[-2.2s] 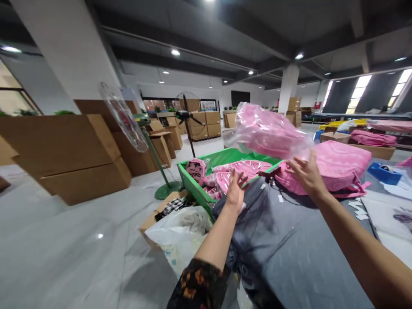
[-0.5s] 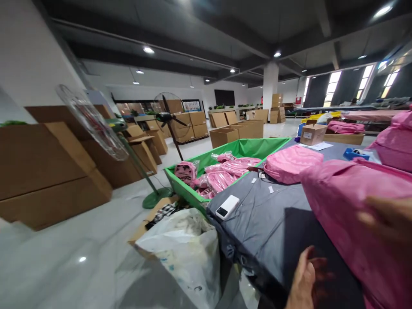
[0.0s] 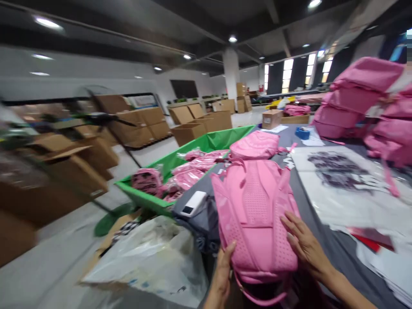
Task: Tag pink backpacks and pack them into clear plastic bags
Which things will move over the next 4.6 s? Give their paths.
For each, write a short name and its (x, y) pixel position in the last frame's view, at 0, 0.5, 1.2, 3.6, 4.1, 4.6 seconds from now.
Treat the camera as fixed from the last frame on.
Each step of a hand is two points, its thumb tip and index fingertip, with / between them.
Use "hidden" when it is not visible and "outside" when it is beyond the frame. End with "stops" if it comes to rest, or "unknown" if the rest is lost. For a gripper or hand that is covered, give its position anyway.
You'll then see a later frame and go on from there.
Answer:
pink backpack: (257, 215) (255, 206) stops
small white paper sheet: hidden outside outside hidden hidden (274, 264)
left hand: (233, 240)/(232, 233) (244, 235)/(218, 219) (316, 290)/(316, 266) unknown
right hand: (288, 232)/(280, 217) (406, 275)/outside outside/(411, 269) (314, 290)/(302, 286) (281, 265)/(277, 265) (266, 266)/(267, 256)

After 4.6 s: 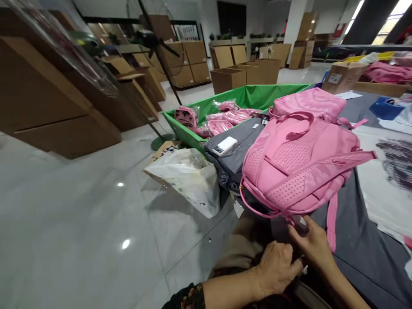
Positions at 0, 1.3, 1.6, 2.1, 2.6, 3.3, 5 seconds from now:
pink backpack: (299, 163) (297, 161) (297, 161) (297, 162) (299, 163) (298, 161) (287, 165)
small white paper sheet: (297, 227) (277, 228) (280, 229) (282, 237) (286, 229) (287, 226) (298, 242)
right hand: (288, 224)/(289, 218) (283, 228)/(279, 220) (286, 232)/(281, 228) (289, 220)/(289, 223) (286, 228)/(285, 225) (291, 222)/(291, 226) outside

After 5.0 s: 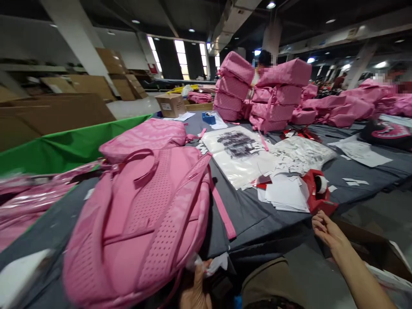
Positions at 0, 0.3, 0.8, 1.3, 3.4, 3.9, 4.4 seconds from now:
pink backpack: (145, 219) (159, 207) (158, 209) (160, 208) (173, 196) (179, 188) (178, 194)
small white paper sheet: (214, 264) (215, 264) (204, 273) (212, 270) hidden hidden hidden
left hand: (204, 260)/(208, 261) (201, 260)/(209, 259) (193, 271)/(197, 250) (189, 262)/(197, 252) (84, 185)/(72, 193) unknown
right hand: (315, 205)/(322, 219) (230, 245)/(240, 252) (197, 258)/(203, 259) (198, 256)/(204, 261) (149, 171)/(144, 173) (100, 200)/(110, 204) (97, 191)/(90, 181)

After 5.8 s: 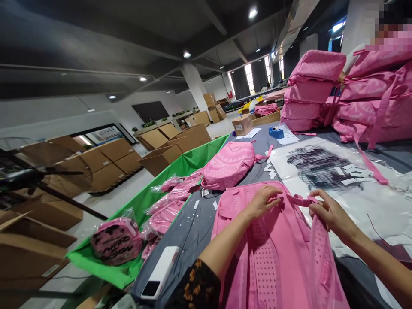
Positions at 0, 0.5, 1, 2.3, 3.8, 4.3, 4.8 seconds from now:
pink backpack: (269, 249) (268, 248) (263, 249) (264, 251) (267, 247) (269, 245) (272, 238)
left hand: (282, 200)/(284, 194) (304, 201)/(301, 197) (297, 201)/(299, 201) (258, 281)/(269, 270) (278, 225)/(280, 228) (275, 225)/(279, 227) (270, 221)/(274, 227)
right hand: (305, 199)/(307, 198) (310, 195)/(320, 200) (319, 232)/(330, 230) (249, 194)/(252, 186) (275, 217)/(274, 220) (272, 200)/(270, 203) (269, 203)/(269, 203)

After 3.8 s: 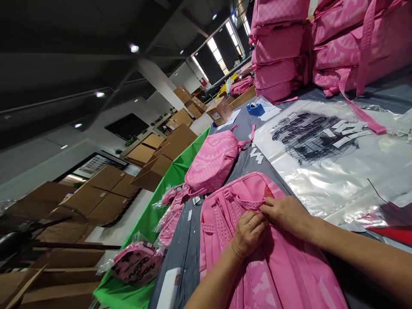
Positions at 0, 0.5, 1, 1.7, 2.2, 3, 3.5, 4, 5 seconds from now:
pink backpack: (261, 253) (263, 249) (264, 240) (262, 233) (260, 234) (248, 241) (248, 247) (262, 253) (248, 244)
left hand: (268, 225)/(271, 225) (265, 223)/(271, 223) (258, 222)/(266, 225) (249, 233)/(258, 231) (252, 232)/(256, 235) (241, 220)/(251, 219) (235, 203)/(235, 196) (239, 201)/(236, 191) (206, 195)/(207, 191)
right hand: (266, 211)/(266, 214) (258, 193)/(258, 196) (256, 196)/(257, 196) (250, 198)/(251, 202) unknown

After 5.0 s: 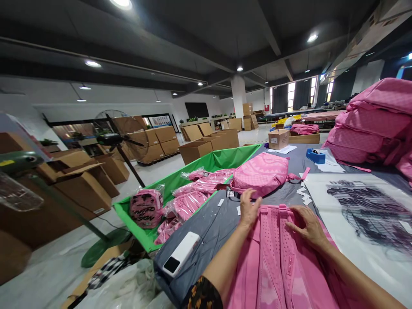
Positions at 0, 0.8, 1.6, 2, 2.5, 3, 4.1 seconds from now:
pink backpack: (280, 266) (293, 303) (299, 281) (295, 271) (302, 301) (306, 284) outside
left hand: (260, 199)/(260, 196) (273, 248)/(271, 239) (306, 252)/(290, 220) (301, 239)/(299, 224) (286, 225)/(293, 222) outside outside/(301, 308)
right hand: (285, 220)/(286, 210) (295, 255)/(296, 245) (303, 218)/(296, 210) (304, 217)/(301, 210) outside/(275, 289) (297, 281)/(288, 262) outside

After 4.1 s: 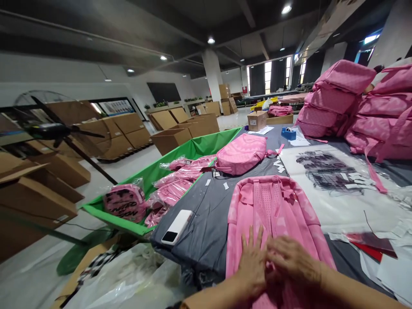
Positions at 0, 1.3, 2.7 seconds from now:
clear plastic bag with black print: (332, 180) (332, 180) (290, 196)
left hand: (279, 267)/(274, 235) (271, 209)/(277, 197) (257, 225)/(260, 228)

